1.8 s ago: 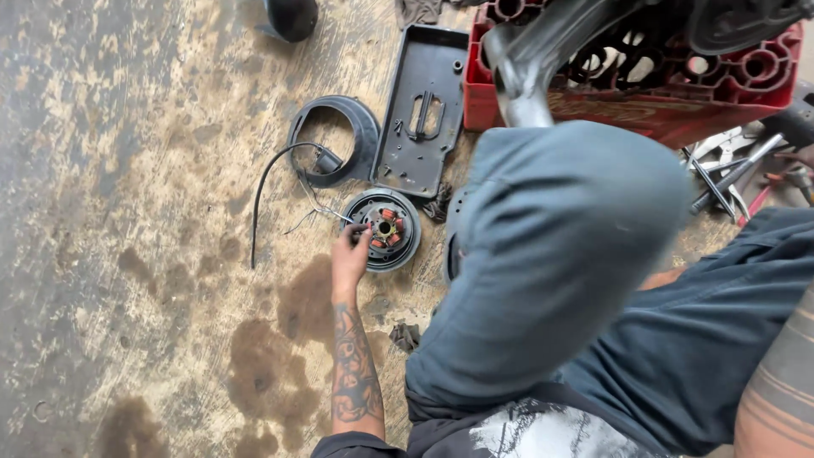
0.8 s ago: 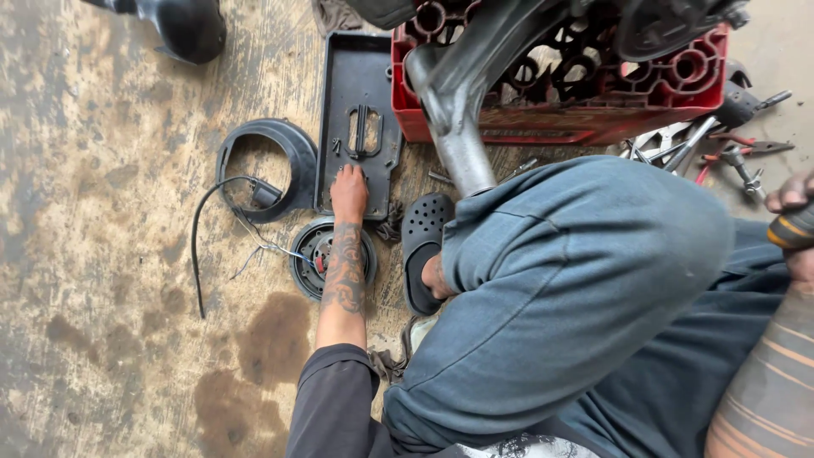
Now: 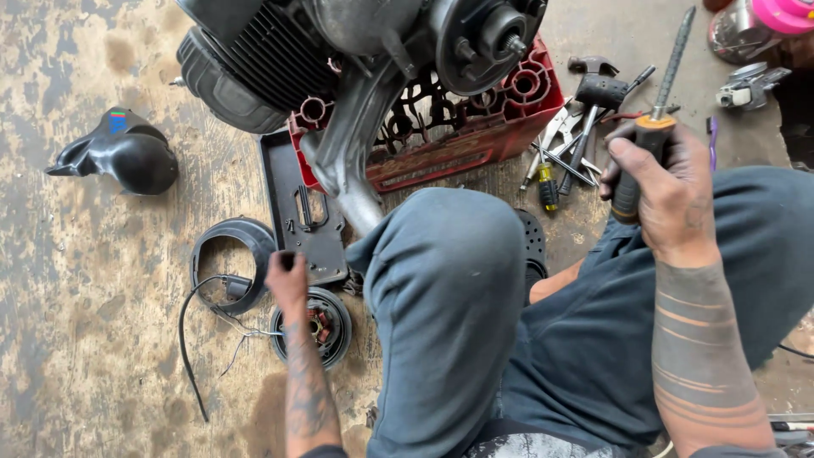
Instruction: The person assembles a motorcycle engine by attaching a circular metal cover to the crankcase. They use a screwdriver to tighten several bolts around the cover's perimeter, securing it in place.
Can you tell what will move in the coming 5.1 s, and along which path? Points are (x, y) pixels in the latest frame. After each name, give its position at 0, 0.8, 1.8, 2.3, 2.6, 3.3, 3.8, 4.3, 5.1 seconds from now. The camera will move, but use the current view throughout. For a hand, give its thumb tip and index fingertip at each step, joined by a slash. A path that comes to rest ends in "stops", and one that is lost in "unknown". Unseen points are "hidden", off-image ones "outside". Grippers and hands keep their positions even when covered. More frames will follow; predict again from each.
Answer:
black and orange screwdriver: (653, 130) (587, 166) (592, 167) (584, 166) (569, 152) (548, 114) (548, 98) (549, 87) (552, 84)
small metal screw: hidden (498, 115) (518, 126) (516, 126) (511, 103) (502, 63) (503, 51) (497, 52) (499, 56)
left hand: (303, 258)/(295, 254) (490, 127)/(485, 112) (511, 131)/(516, 124) (509, 129)/(515, 120) (503, 105)/(494, 96) (501, 85)/(492, 64) (516, 89)/(494, 52) (508, 98)/(487, 58) (514, 108)/(488, 61)
right hand: (621, 145)/(617, 134) (600, 198)/(596, 142) (608, 192)/(597, 149) (595, 190)/(588, 146) (573, 177)/(574, 134) (551, 135)/(550, 101) (552, 118)/(548, 85) (552, 110)/(548, 77) (556, 107)/(551, 73)

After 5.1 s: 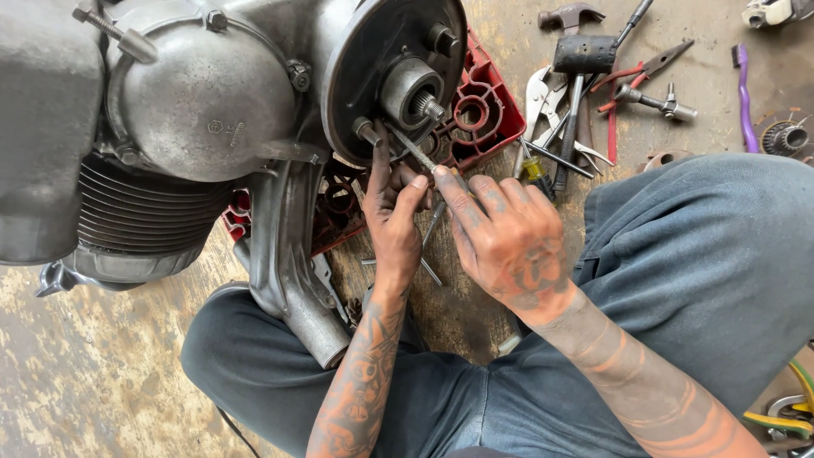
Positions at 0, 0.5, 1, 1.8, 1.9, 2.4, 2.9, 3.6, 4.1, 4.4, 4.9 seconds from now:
small metal screw: (387, 125) (383, 123) (384, 120) (352, 141) (350, 147) (339, 172) (365, 139) (365, 131) (373, 137) (362, 142) (366, 141)
left hand: (422, 182)/(378, 132) (414, 180)/(377, 136) (415, 175)/(383, 136) (421, 144)/(431, 150) (407, 145)/(427, 130) (425, 175)/(446, 130) (444, 173)/(440, 122) (438, 174)/(440, 122) (427, 186)/(440, 139) (422, 187)/(432, 144) (427, 187)/(440, 136)
right hand: (453, 201)/(436, 163) (449, 202)/(431, 161) (466, 186)/(451, 155) (463, 216)/(465, 174) (482, 187)/(479, 147) (460, 229)/(473, 182) (476, 216)/(485, 184) (476, 215)/(478, 192) (466, 226)/(453, 216) (460, 224)/(446, 214) (464, 226)/(453, 219)

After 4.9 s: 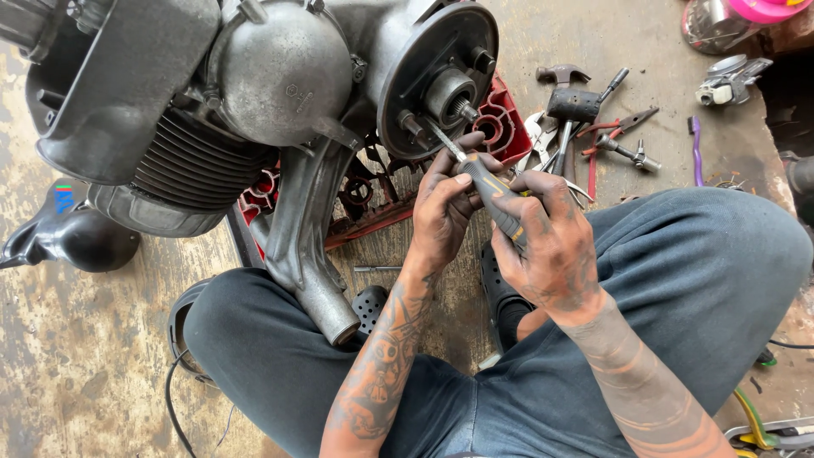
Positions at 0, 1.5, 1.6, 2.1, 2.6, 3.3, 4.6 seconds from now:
black and orange screwdriver: (478, 173) (482, 160) (478, 163) (481, 166) (468, 171) (467, 168) (471, 156)
small metal screw: (427, 121) (426, 123) (423, 122) (422, 136) (409, 137) (420, 131) (425, 133)
left hand: (464, 176)/(478, 136) (462, 154)/(469, 149) (464, 152)/(474, 137) (471, 163)/(476, 163) (456, 152)/(468, 146) (443, 147)/(449, 143) (448, 155)/(454, 135)
right hand: (500, 210)/(497, 199) (508, 197)/(525, 146) (508, 192)/(518, 153) (512, 183)/(521, 165) (481, 204)/(511, 155) (485, 215)/(512, 168) (483, 187)/(495, 145)

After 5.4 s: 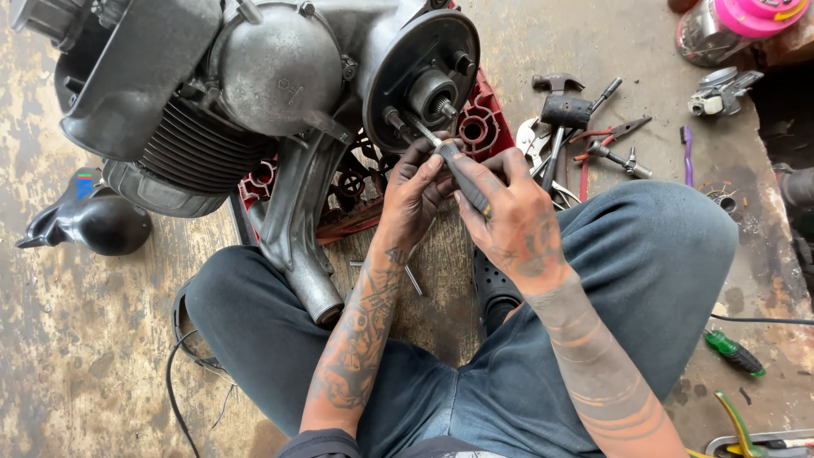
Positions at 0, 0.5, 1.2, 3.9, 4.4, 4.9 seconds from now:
black and orange screwdriver: (453, 156) (451, 158) (466, 154) hidden hidden (548, 140)
left hand: (439, 156)/(444, 134) (437, 153)/(446, 132) (455, 159)/(455, 134) (272, 288)/(271, 275) (314, 302)/(312, 296) (311, 299)/(305, 296)
right hand: (457, 195)/(454, 157) (453, 185)/(456, 159) (472, 181)/(466, 154) unknown

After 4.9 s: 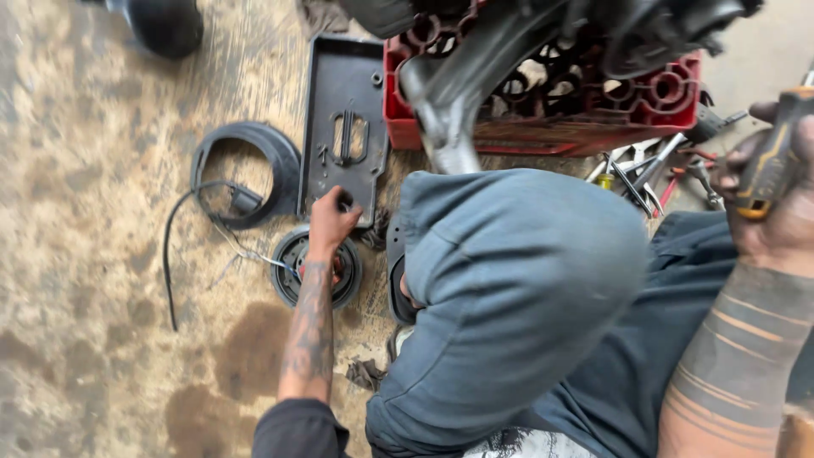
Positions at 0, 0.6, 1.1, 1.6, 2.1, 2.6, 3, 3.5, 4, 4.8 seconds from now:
black and orange screwdriver: (777, 146) outside (780, 246) (784, 250) (783, 246) (769, 244) (748, 206) (727, 146) (753, 134) (780, 127)
small metal screw: hidden hidden (740, 178) (727, 174) (728, 174) (702, 180) (682, 132) (663, 69) (659, 54) (653, 50)
left hand: (355, 211)/(348, 206) (409, 238)/(387, 227) (724, 190)/(734, 175) (722, 172)/(723, 165) (722, 178)/(721, 171) (700, 180)/(700, 173) (680, 128)/(681, 133) (663, 70)/(665, 65) (654, 63)/(660, 54) (642, 78)/(648, 57)
right hand: (809, 132)/(763, 115) outside (766, 283)/(792, 226) (772, 283)/(798, 228) (768, 278)/(798, 224) (765, 264)/(790, 220) (737, 229)/(766, 196) (715, 178)/(736, 141) (731, 172)/(763, 133) (771, 159)/(783, 128)

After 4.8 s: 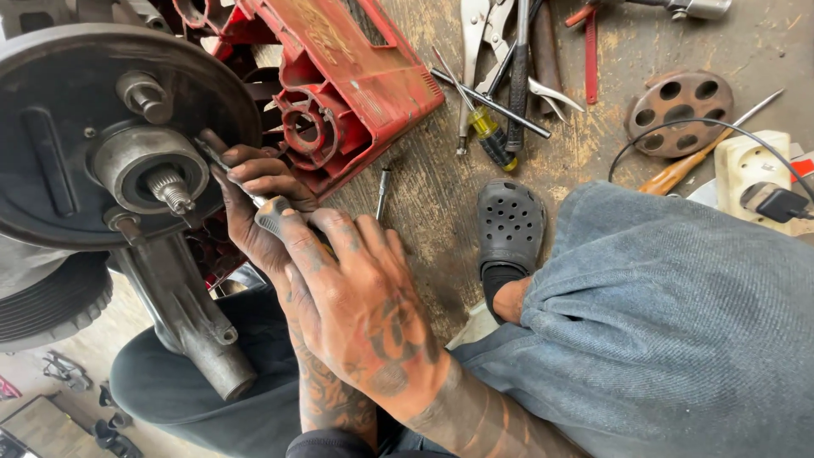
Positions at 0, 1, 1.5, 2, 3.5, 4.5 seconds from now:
black and orange screwdriver: (271, 214) (225, 272) (242, 271) (249, 269) (246, 240) (235, 279)
small metal screw: (197, 140) (82, 313) hidden hidden (192, 238) hidden
left hand: (219, 175)/(209, 141) (198, 244)/(246, 198) (228, 236)/(255, 192) (239, 239)/(252, 197) (213, 236)/(257, 203) (232, 256)/(252, 201)
right hand: (288, 271)/(274, 211) (214, 353)/(209, 310) (245, 338)/(216, 309) (248, 335)/(238, 308) (265, 322)/(269, 290) (226, 381)/(262, 293)

